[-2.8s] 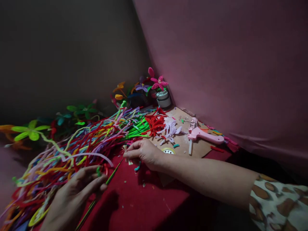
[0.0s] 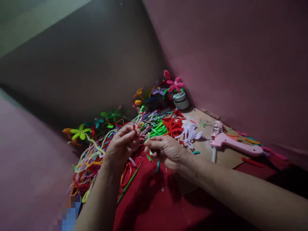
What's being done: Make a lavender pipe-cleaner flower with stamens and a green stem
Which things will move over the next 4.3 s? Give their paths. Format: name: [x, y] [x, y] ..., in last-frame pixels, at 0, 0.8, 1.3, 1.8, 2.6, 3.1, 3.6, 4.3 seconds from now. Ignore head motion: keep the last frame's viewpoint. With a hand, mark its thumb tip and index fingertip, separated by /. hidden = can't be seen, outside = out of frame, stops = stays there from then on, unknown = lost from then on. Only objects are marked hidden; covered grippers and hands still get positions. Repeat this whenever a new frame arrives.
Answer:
small white stamen bundle: [150, 148] [138, 162] [139, 162] [139, 163] [148, 166] [149, 168] [145, 165] [146, 166]
short red pipe-cleaner piece: [136, 130] [143, 160] [144, 160] [144, 162] hidden hidden hidden hidden
left hand: [138, 134]/[136, 131] [142, 166]/[143, 163] [142, 165]/[143, 160] [143, 167]/[142, 163] [146, 167]/[150, 164] [148, 169]/[152, 171] [145, 168]/[146, 165] [145, 169]/[146, 163]
right hand: [145, 144]/[147, 145] [141, 168]/[141, 160] [144, 168]/[145, 169] [145, 168]/[147, 170] [149, 159]/[148, 164] [148, 169]/[149, 169] [149, 169]/[148, 170] [149, 166]/[146, 169]

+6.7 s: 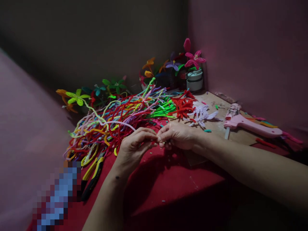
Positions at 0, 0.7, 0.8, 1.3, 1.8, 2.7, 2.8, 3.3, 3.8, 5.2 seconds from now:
small white stamen bundle: [159, 140] hidden hidden hidden hidden hidden hidden hidden hidden [154, 131]
left hand: [157, 142]/[161, 140] [155, 143]/[154, 147] [155, 141]/[152, 147] [153, 136]/[150, 132] [157, 143]/[155, 150] [157, 140]/[156, 145] [157, 141]/[153, 148] [155, 140]/[150, 146] [157, 139]/[154, 149] [153, 136]/[152, 141]
right hand: [160, 142]/[159, 142] [158, 144]/[158, 147] [159, 141]/[158, 146] [158, 136]/[156, 140] [159, 142]/[159, 146] [160, 138]/[158, 143] [161, 140]/[159, 144] [156, 140]/[155, 143] [160, 139]/[157, 143] [161, 129]/[158, 130]

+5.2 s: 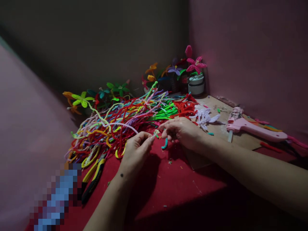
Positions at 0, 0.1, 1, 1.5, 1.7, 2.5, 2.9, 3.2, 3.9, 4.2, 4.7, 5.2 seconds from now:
small white stamen bundle: [156, 133] [155, 131] [162, 129] [165, 124] [163, 128] [163, 127] [163, 126] [162, 127] [156, 140] [157, 138] [156, 140] [163, 124]
thin green stem wire: [138, 149] [138, 149] [138, 149] [138, 149] [138, 149] [138, 149] [140, 145] [136, 143] [153, 141] [154, 140] [154, 143] [160, 123]
left hand: [155, 138]/[154, 143] [154, 136]/[153, 143] [162, 140]/[162, 139] [145, 139]/[145, 141] [135, 151]/[135, 154] [131, 152]/[133, 155] [132, 151]/[134, 153] [133, 146]/[133, 151] [148, 128]/[148, 132] [149, 127]/[148, 127] [151, 130]/[151, 129] [161, 146]/[166, 138]
right hand: [163, 130]/[160, 132] [161, 138]/[157, 135] [159, 134]/[161, 137] [161, 129]/[165, 133] [160, 132]/[163, 135] [159, 132]/[164, 135] [160, 132]/[163, 135] [159, 132]/[164, 135] [154, 147]/[155, 151] [154, 146]/[156, 149] [154, 147]/[156, 150] [160, 128]/[164, 133]

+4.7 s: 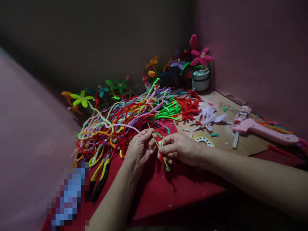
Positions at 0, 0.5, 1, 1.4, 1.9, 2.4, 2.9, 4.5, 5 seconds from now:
small white stamen bundle: [160, 144] [168, 127] [166, 132] [169, 127] [167, 130] [165, 133] [164, 144] [166, 140] [171, 130]
short red pipe-cleaner piece: [161, 158] hidden hidden hidden hidden hidden [167, 161] [168, 154] [170, 141]
thin green stem wire: [158, 147] [164, 127] [167, 126] [168, 138] [168, 146] [169, 147] hidden hidden [202, 179]
green floral tape strip: hidden hidden hidden hidden [162, 149] [157, 149] [154, 155] hidden hidden
left hand: [154, 132]/[155, 131] [165, 150]/[170, 142] [166, 156]/[174, 153] [162, 155]/[164, 158] [159, 151]/[159, 155] [152, 148]/[152, 153] [147, 151]/[150, 152] unknown
right hand: [159, 152]/[160, 154] [164, 132]/[168, 137] [164, 137]/[167, 140] [165, 131]/[169, 132] [163, 137]/[167, 137] [163, 142]/[166, 141] [165, 154]/[166, 150] [168, 148]/[171, 144] [171, 137]/[175, 133]

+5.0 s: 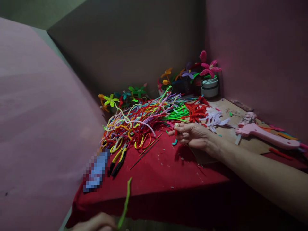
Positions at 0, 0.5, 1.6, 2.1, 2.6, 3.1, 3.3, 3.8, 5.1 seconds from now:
small white stamen bundle: [177, 125] [179, 122] [185, 111] [181, 116] [180, 117] [180, 116] [180, 116] [178, 119] [175, 122]
short red pipe-cleaner piece: [176, 134] [177, 129] [179, 117] [176, 122] [176, 124] [175, 124] [174, 124] [174, 124] [173, 127]
thin green stem wire: [198, 164] [188, 151] [177, 130] [174, 141] [166, 123] hidden hidden hidden hidden
right hand: [176, 131]/[180, 128] [177, 126]/[179, 123] [184, 115]/[185, 113] [178, 120]/[181, 118] [176, 120]/[180, 121] [177, 119]/[180, 121] [177, 119]/[179, 121] [175, 122]/[177, 123] [173, 124]/[174, 126]

